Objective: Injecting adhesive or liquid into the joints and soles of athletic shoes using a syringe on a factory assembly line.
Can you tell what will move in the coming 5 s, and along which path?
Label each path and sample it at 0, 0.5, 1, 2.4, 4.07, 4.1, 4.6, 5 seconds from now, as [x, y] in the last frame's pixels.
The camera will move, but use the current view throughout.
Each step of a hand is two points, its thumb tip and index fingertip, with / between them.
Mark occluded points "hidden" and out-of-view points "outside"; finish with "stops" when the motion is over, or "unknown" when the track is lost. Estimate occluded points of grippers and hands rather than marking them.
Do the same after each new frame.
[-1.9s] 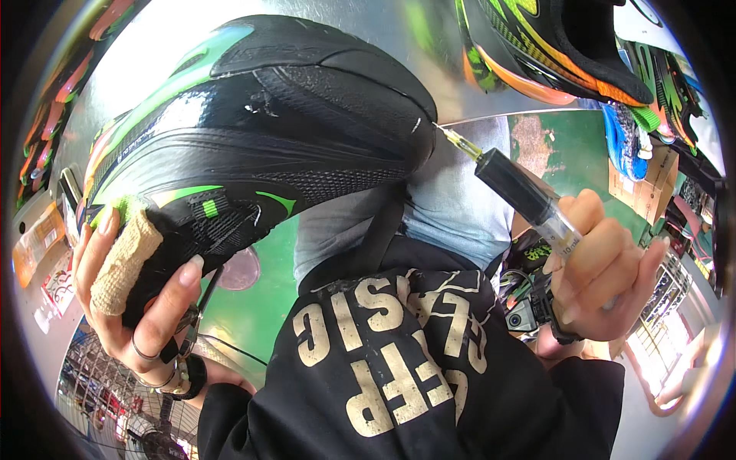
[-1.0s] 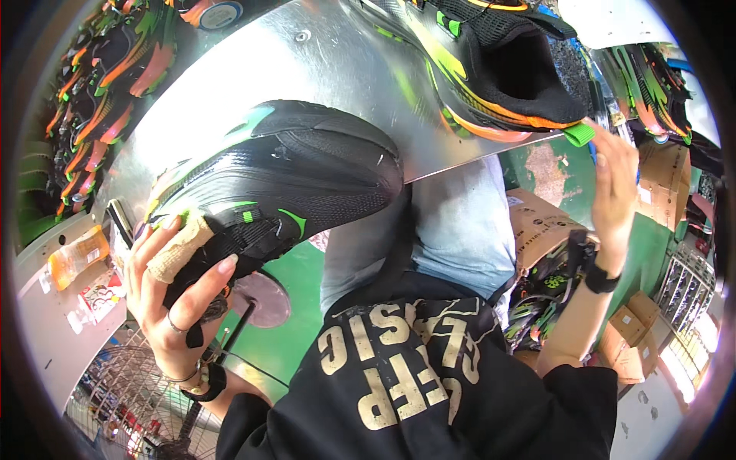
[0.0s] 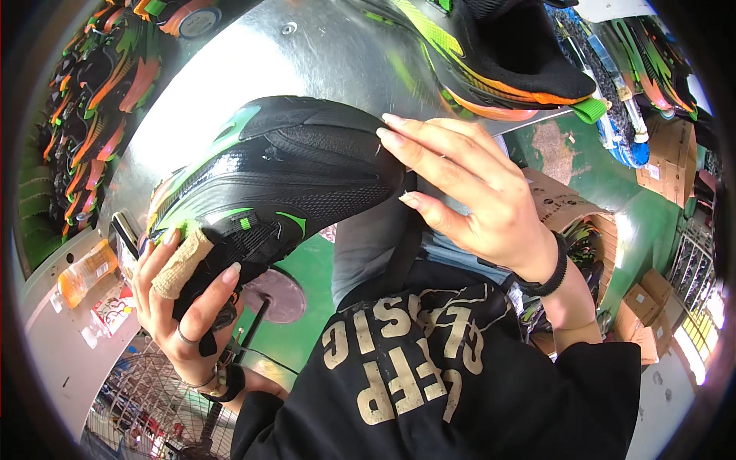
black, green and orange sneaker: [274, 182] [267, 176] [207, 137] [241, 131] [314, 169] [321, 169] [346, 185] [343, 235]
syringe with clear liquid: [615, 78] [615, 78] [615, 78] [650, 122] [658, 171] [656, 171] [637, 172] [649, 216]
left hand: [232, 289]/[235, 270] [224, 286]/[223, 253] [208, 213]/[147, 132] [277, 253]/[318, 259] [350, 184]/[331, 97] [358, 181]/[327, 99] [325, 228]/[382, 117] [388, 265]/[434, 253]
right hand: [415, 188]/[395, 139] [492, 208]/[495, 195] [511, 143]/[525, 105] [682, 155]/[643, 137] [694, 225]/[649, 183] [692, 226]/[648, 184] [671, 207]/[632, 210] [678, 280]/[648, 276]

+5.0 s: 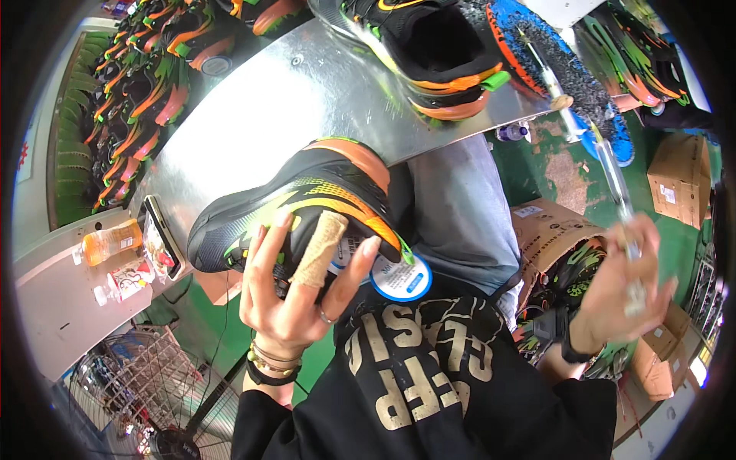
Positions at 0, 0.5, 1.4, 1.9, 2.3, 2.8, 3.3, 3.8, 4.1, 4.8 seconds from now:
black, green and orange sneaker: [301, 219] [305, 227] [312, 226] [310, 219] [318, 181] [306, 155] [282, 173] [275, 172] [275, 174] [269, 178]
syringe with clear liquid: [621, 207] [474, 235] [462, 222] [470, 230] [438, 200] [414, 171] [374, 165] [347, 197] [345, 210] [338, 160]
left hand: [342, 252]/[371, 237] [373, 273]/[382, 253] [364, 274]/[391, 260] [347, 267]/[371, 250] [318, 250]/[323, 182] [301, 195]/[283, 104] [253, 154]/[222, 106] [254, 138]/[228, 106] [248, 137]/[226, 108] [221, 128]/[217, 109]
right hand: [669, 277]/[630, 276] [616, 274]/[532, 338] [555, 237]/[548, 304] [562, 249]/[559, 311] [554, 222]/[524, 289] [526, 195]/[492, 256] [494, 218]/[436, 272] [417, 280]/[414, 308] [438, 320]/[412, 325] [439, 153]/[455, 232]

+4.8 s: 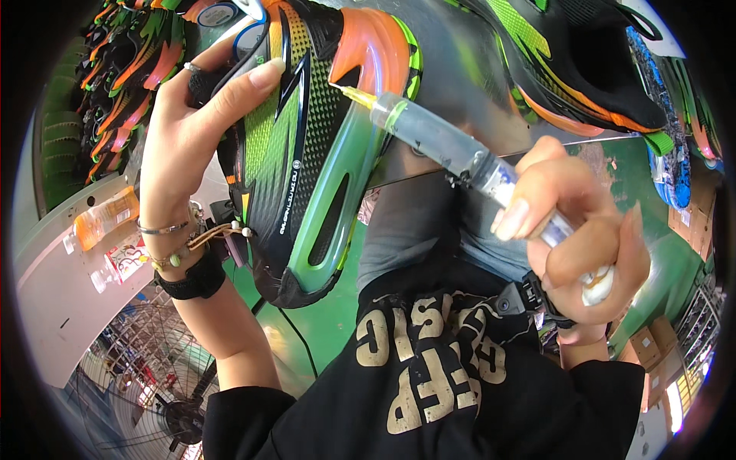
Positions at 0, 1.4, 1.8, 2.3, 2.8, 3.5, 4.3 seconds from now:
black, green and orange sneaker: [316, 144] [401, 171] [408, 177] [364, 167] [357, 164] [231, 79] [236, 121]
black, green and orange sneaker: [563, 67] [563, 67] [563, 67] [563, 67] [563, 67] [563, 67] [540, 13]
syringe with clear liquid: [477, 167] [520, 310] [515, 338] [700, 263] [677, 226] [670, 218] [673, 206]
left hand: [252, 73]/[244, 47] [394, 95]/[276, 91] [397, 97]/[240, 81] [268, 128]/[260, 112] [274, 136]/[269, 110] [209, 153]/[310, 71] [553, 114]/[666, 134]
right hand: [630, 230]/[581, 287] [578, 395]/[537, 390] [551, 411]/[528, 396] unknown

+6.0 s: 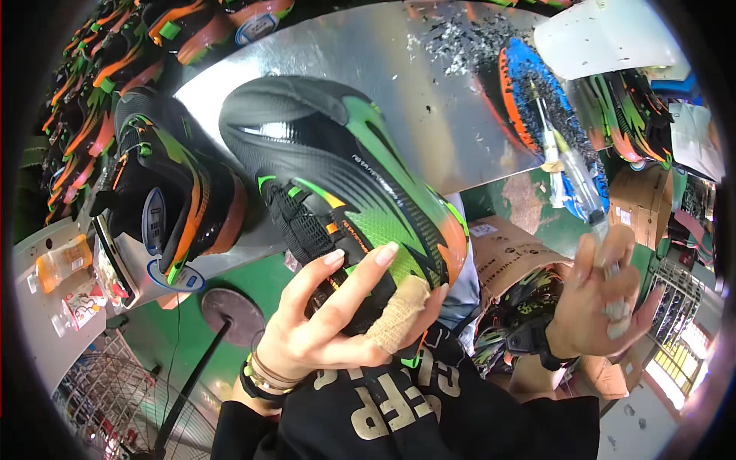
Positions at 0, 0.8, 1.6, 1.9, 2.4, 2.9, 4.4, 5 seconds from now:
black, green and orange sneaker: [345, 195] [346, 192] [343, 195] [340, 201] [342, 207] [327, 217] [362, 224] [388, 239]
syringe with clear liquid: [596, 219] [478, 210] [495, 259] [495, 287] [506, 308] [514, 302] [520, 312] [530, 325]
left hand: [398, 287]/[432, 284] [402, 313]/[431, 295] [402, 298]/[436, 294] [387, 292]/[431, 298] [377, 272]/[431, 289] [421, 298]/[441, 295] [433, 302]/[457, 292] [415, 297]/[467, 290]
right hand: [662, 289]/[606, 301] [604, 266]/[506, 323] [631, 314]/[521, 362] [617, 326]/[520, 379] [610, 336]/[526, 389] [610, 312]/[536, 367] [604, 313]/[546, 378] [604, 344]/[562, 396]

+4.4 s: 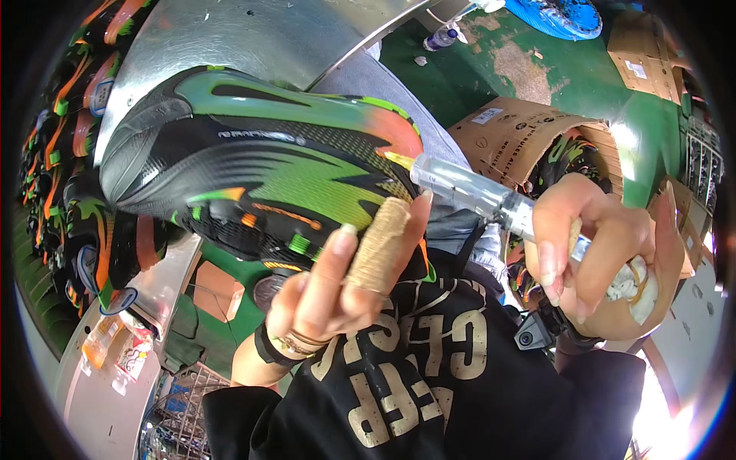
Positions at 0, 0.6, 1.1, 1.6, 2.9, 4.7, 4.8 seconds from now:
black, green and orange sneaker: [109, 242] [109, 242] [109, 242] [109, 242] [109, 242] [109, 242] [107, 223]
black, green and orange sneaker: [270, 167] [278, 177] [276, 144] [247, 44] [159, 58] [111, 177] [107, 157]
syringe with clear liquid: [506, 207] [532, 227] [545, 222] [505, 159] [653, 78] outside outside
left hand: [392, 223]/[406, 200] [321, 233]/[357, 202] [314, 178]/[268, 65] [256, 101]/outside [155, 149]/[99, 31] [145, 253]/[109, 246] [173, 253]/[127, 248]
right hand: [667, 185]/[582, 326] [679, 256]/[614, 352] [631, 259]/[656, 295] [596, 311]/[598, 333] [710, 295]/[620, 257] [213, 162]/[256, 97] [172, 202]/[185, 139]

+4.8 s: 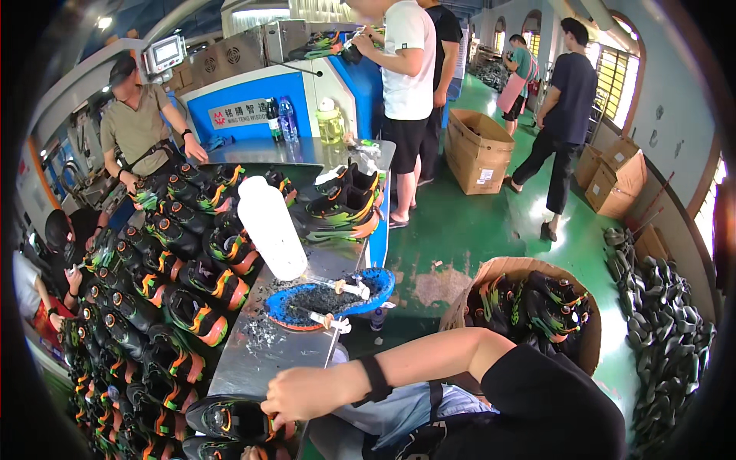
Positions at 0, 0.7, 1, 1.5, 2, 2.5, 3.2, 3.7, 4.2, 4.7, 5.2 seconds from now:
black, green and orange sneaker: [230, 450] [233, 450] [240, 457] [184, 123] [292, 151] [276, 166] [289, 177] [289, 177] hidden hidden hidden
black, green and orange sneaker: [236, 416] [219, 410] [214, 414] [176, 81] [298, 130] [284, 151] [289, 161] [289, 161] hidden hidden hidden
pair of black and green sneakers: [342, 204] [342, 204] [342, 204] [342, 204] [342, 204] [342, 204] [347, 199] [394, 234] [226, 411] [236, 405] [236, 405]
left hand: [280, 453]/[254, 450] outside outside [283, 448]/[260, 441] [273, 450]/[261, 440] [277, 448]/[263, 440] [278, 446]/[265, 433] [276, 439]/[266, 425] outside outside [238, 456]/[211, 437]
right hand: [278, 429]/[277, 409] [266, 442]/[268, 429] [252, 443]/[244, 432] [266, 184]/[265, 178] [308, 137]/[312, 130] [298, 139]/[298, 139] [366, 181]/[369, 173] [461, 171]/[462, 167] [235, 389]/[239, 378] [315, 324]/[298, 317] [359, 328]/[326, 320]

